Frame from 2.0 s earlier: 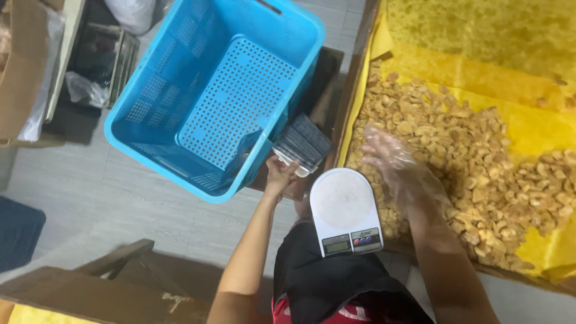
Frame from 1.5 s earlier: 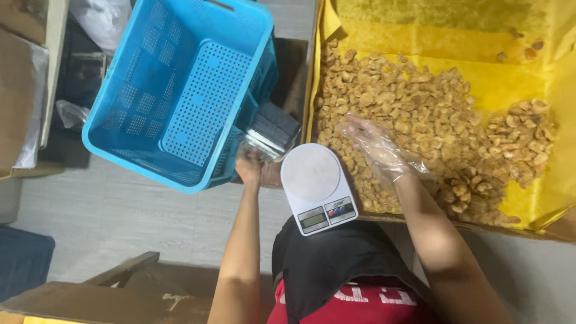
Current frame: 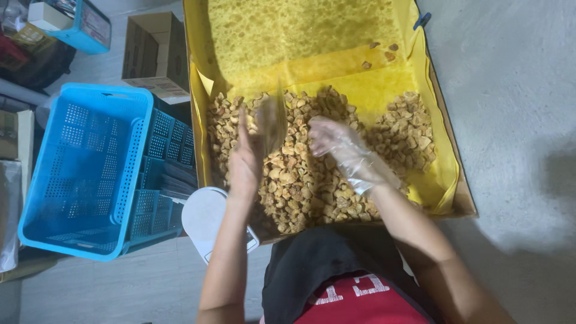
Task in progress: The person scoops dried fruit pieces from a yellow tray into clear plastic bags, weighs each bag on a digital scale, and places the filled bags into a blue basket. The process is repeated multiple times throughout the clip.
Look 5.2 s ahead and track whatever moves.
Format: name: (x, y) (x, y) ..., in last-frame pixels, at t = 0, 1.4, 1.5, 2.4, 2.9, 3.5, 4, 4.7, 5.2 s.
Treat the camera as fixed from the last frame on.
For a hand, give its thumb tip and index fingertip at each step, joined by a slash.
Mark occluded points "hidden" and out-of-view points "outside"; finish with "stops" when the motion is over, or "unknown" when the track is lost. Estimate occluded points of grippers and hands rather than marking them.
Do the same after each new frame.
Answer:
clear plastic pouch with silver back: (271, 122) (310, 121) (314, 126) (293, 129) (302, 123) (301, 128) (299, 131) (322, 115) (305, 124)
left hand: (256, 137)/(248, 115) (308, 148)/(312, 133) (305, 147)/(309, 123) (262, 134)/(259, 124) (245, 126)/(251, 121) (256, 132)/(258, 125) (255, 137)/(260, 136) (312, 141)/(320, 132) (282, 135)/(296, 117)
right hand: (318, 134)/(312, 123) (316, 141)/(313, 139) (315, 133)/(310, 128) (353, 111)/(329, 118) (335, 126)/(327, 120) (331, 130)/(327, 134) (331, 131)/(322, 128) (324, 129)/(319, 124) (388, 99)/(402, 77)

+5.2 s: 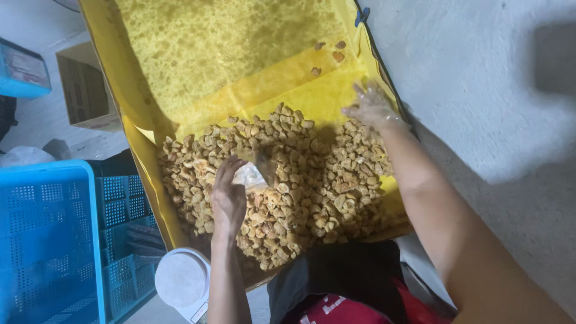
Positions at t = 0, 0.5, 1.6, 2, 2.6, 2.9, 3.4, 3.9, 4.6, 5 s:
clear plastic pouch with silver back: (256, 171) (255, 171) (281, 187) (273, 192) (283, 195) (265, 194) (240, 191) (243, 200) (259, 197) (256, 197)
handful of dried fruit pieces: hidden (340, 162) (285, 162) (271, 182) hidden hidden hidden hidden hidden hidden
handful of dried fruit pieces: hidden hidden hidden hidden hidden hidden (381, 181) (345, 180) (249, 182) hidden
left hand: (233, 189)/(244, 166) (231, 190)/(239, 161) (283, 203)/(270, 178) (282, 204)/(259, 174) (284, 209)/(278, 177) (253, 202)/(251, 171) (220, 203)/(215, 172) (233, 221)/(227, 182) (258, 205)/(244, 174) (241, 211)/(244, 181)
right hand: (342, 116)/(352, 86) (327, 177)/(337, 154) (311, 172)/(288, 138) (294, 197)/(272, 166) (305, 157)/(289, 152) (376, 143)/(375, 142) (387, 166)/(386, 170) (355, 155)/(335, 162) (251, 152)/(241, 142) (258, 158)/(252, 148)

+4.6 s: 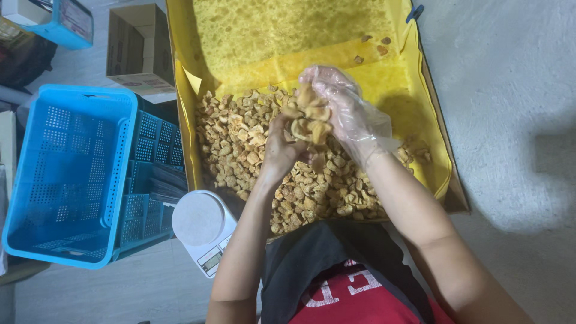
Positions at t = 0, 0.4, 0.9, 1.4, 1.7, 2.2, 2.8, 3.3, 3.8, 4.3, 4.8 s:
clear plastic pouch with silver back: (306, 140) (306, 137) (277, 136) (270, 149) (263, 158) (267, 157) (285, 151) (273, 161) stops
handful of dried fruit pieces: hidden hidden hidden hidden hidden (336, 144) (297, 131) hidden hidden hidden hidden
left hand: (304, 145)/(296, 116) (290, 145)/(297, 120) (269, 144)/(276, 114) (256, 162)/(261, 135) (251, 169)/(253, 143) (258, 172)/(265, 136) (279, 161)/(277, 130) (267, 153)/(272, 128) (268, 150)/(271, 132) (267, 151)/(270, 134) (264, 155)/(267, 137)
right hand: (321, 83)/(310, 76) (335, 80)/(328, 74) (406, 104)/(402, 98) (398, 121)/(397, 130) (353, 128)/(367, 128) (338, 145)/(339, 135) (283, 106)/(274, 101) (278, 151)/(276, 150) (280, 155)/(277, 153) (280, 152)/(272, 150) (339, 99)/(336, 99)

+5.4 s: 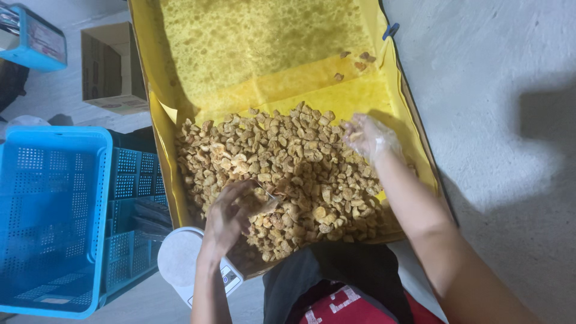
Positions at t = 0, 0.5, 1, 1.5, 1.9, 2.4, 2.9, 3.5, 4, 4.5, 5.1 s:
clear plastic pouch with silver back: (259, 202) (250, 187) (233, 189) (232, 205) (257, 193) (251, 189) (224, 195) (207, 207) (139, 263) (116, 282) (134, 268)
handful of dried fruit pieces: hidden hidden hidden (350, 155) (314, 157) (250, 182) hidden hidden hidden hidden hidden
left hand: (248, 205)/(250, 180) (237, 194)/(244, 167) (213, 210)/(224, 178) (222, 226)/(221, 192) (244, 201)/(252, 170) (237, 198)/(240, 168) (214, 204)/(215, 176) (195, 213)/(193, 187) (114, 284)/(107, 255) (37, 316)/(59, 315) (141, 273)/(124, 263)
right hand: (356, 116)/(353, 117) (340, 126)/(336, 122) (378, 126)/(380, 119) (345, 161)/(345, 146) (322, 167)/(310, 151) (301, 162)/(277, 144) (320, 163)/(316, 149) (297, 171)/(298, 163) (251, 191)/(249, 181) (238, 199)/(239, 190) (235, 198)/(238, 190)

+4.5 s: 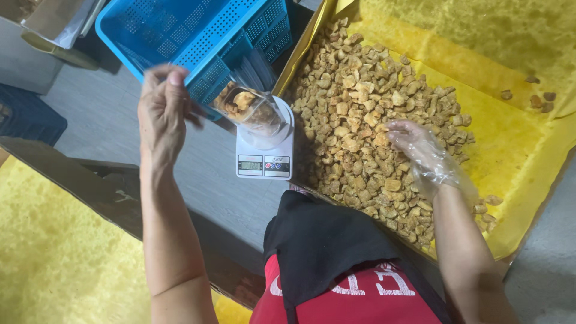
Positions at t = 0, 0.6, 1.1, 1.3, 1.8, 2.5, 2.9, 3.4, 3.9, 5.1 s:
clear plastic pouch with silver back: (253, 111) (265, 112) (365, 44) (408, 56) (429, 68) (417, 76) (419, 76) (391, 74) (376, 105) (364, 111)
left hand: (196, 82)/(199, 96) (262, 121)/(254, 102) (349, 1)/(336, 8) (420, 9)/(400, 12) (455, 22)/(431, 31) (451, 74)/(458, 42) (431, 33)/(417, 36) (388, 50)/(377, 48) (362, 96)/(366, 93) (360, 118)/(379, 90)
right hand: (384, 134)/(384, 127) (384, 130)/(384, 126) (402, 104)/(373, 106) (407, 115)/(383, 110) (424, 114)/(405, 95) (408, 124)/(396, 113) (415, 131)/(393, 110) (423, 136)/(403, 134) (445, 137)/(438, 134) (377, 117)/(373, 109)

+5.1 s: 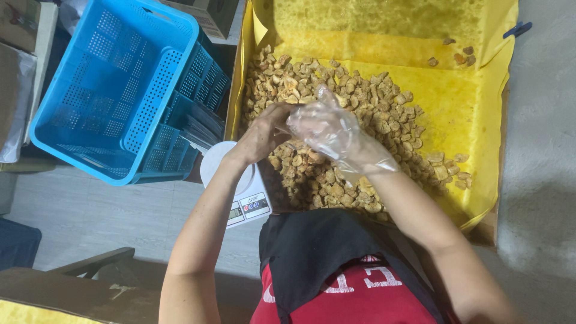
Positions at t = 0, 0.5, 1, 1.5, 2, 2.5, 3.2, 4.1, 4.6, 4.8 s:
clear plastic pouch with silver back: (290, 131) (303, 133) (336, 188) (344, 186) (328, 186) (320, 181) (116, 95) (165, 124) (177, 132) (177, 132)
clear plastic pouch with silver back: hidden hidden hidden hidden hidden hidden hidden (205, 128) (205, 128) (221, 130)
left hand: (290, 138)/(296, 108) (298, 130)/(303, 124) (324, 145)/(323, 143) (341, 133)/(339, 126) (341, 143)/(335, 135) (291, 132)/(274, 136) (87, 98)/(91, 77) (202, 122)/(200, 111) (189, 133)/(201, 141) (224, 145)/(215, 147)
right hand: (305, 131)/(297, 126) (315, 137)/(318, 108) (344, 146)/(337, 128) (429, 150)/(390, 132) (404, 159)/(370, 142) (353, 136)/(343, 130) (284, 88)/(279, 87) (236, 107)/(251, 109) (243, 104)/(256, 108) (257, 112)/(262, 112)

